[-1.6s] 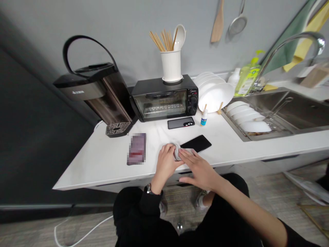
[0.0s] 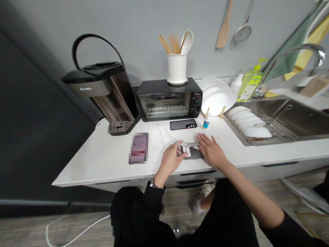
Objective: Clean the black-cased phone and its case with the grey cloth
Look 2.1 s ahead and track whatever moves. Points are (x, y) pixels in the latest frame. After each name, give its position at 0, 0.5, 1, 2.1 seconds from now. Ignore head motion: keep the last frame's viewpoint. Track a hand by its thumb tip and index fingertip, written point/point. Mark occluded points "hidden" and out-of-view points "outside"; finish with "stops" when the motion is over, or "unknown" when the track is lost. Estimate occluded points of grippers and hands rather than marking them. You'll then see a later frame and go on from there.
grey cloth: (188, 147) (187, 150) (201, 147) (183, 150)
black smartphone with dark screen: (194, 152) (195, 155) (206, 152) (201, 153)
left hand: (185, 154)/(183, 143) (187, 156)/(188, 148) (198, 156)/(202, 143) (183, 176)/(191, 155)
right hand: (198, 148)/(193, 138) (195, 150)/(188, 146) (208, 159)/(206, 140) (206, 160)/(204, 140)

